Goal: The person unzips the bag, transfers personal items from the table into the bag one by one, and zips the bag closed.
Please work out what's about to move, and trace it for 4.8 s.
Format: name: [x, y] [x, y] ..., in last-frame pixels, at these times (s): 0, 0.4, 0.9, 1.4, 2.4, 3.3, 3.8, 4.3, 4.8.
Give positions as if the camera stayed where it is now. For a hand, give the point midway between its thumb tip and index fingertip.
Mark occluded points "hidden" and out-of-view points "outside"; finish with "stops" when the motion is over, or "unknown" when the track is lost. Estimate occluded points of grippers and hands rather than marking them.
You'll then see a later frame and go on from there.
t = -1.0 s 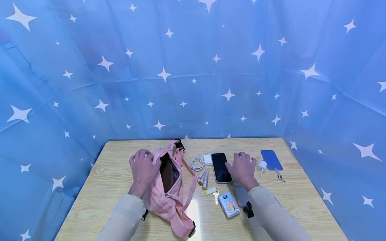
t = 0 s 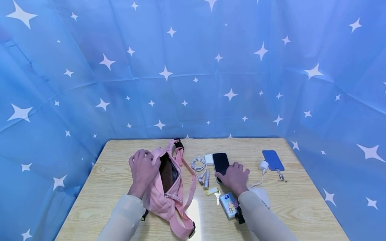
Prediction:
black-screen smartphone: [222, 167] [222, 167] [222, 166] [222, 166] [219, 168] [202, 158] [184, 161] [177, 163] [175, 170]
left hand: [159, 161] [160, 161] [160, 161] [159, 161] [159, 162] [161, 162] [163, 161] [167, 161] [168, 162]
right hand: [228, 174] [227, 176] [227, 175] [229, 175] [230, 170] [211, 160] [193, 166] [185, 167] [181, 175]

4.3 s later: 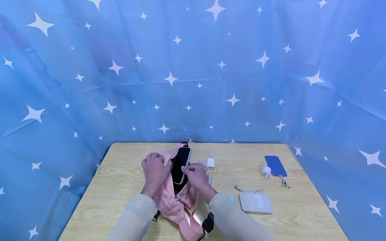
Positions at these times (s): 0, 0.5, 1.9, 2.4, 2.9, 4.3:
black-screen smartphone: [180, 165] [178, 172] [179, 177] [179, 175] [180, 175] [169, 176]
right hand: [187, 169] [184, 177] [183, 183] [185, 186] [186, 185] [236, 163]

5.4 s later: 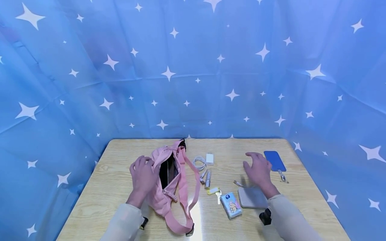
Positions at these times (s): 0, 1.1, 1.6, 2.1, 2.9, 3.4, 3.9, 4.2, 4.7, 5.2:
white power bank: [253, 197] [254, 197] [254, 197] [254, 196] [252, 195] [246, 187] [228, 172] [211, 167] [187, 166] [178, 166]
left hand: [161, 165] [161, 165] [161, 165] [161, 165] [162, 165] [162, 165] [163, 165] [164, 165] [167, 164] [170, 162]
right hand: [251, 158] [265, 192] [261, 196] [263, 199] [259, 193] [254, 184] [238, 169] [222, 167] [197, 166] [188, 166]

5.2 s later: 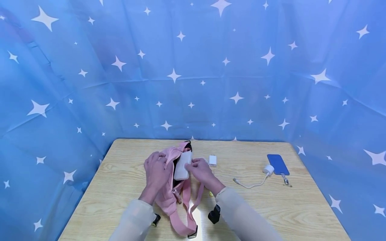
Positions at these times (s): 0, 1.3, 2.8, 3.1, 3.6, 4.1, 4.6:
white power bank: [183, 166] [176, 172] stops
right hand: [191, 167] [183, 177] [210, 163] [236, 160] [271, 160] [288, 168] [288, 171]

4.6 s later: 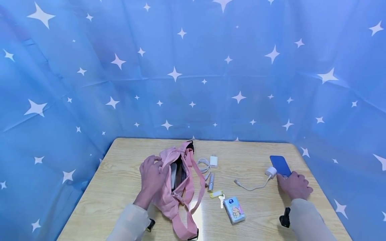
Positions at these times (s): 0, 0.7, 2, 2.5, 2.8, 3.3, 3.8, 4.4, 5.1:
blue card holder with clip: [280, 166] [281, 165] [283, 173] [288, 166] [287, 158] [271, 152] [248, 151] [218, 156] [194, 165]
right hand: [291, 174] [290, 174] [293, 181] [297, 174] [296, 164] [284, 155] [259, 156] [228, 160] [206, 171]

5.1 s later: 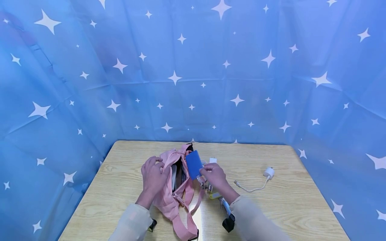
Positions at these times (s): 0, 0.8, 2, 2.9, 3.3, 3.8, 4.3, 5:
blue card holder with clip: [194, 165] [181, 170] [178, 174] [176, 173] [175, 174] [175, 171] [175, 171] [175, 174]
right hand: [206, 172] [188, 173] [188, 174] [186, 175] [182, 174] [180, 179] [180, 179] [202, 170]

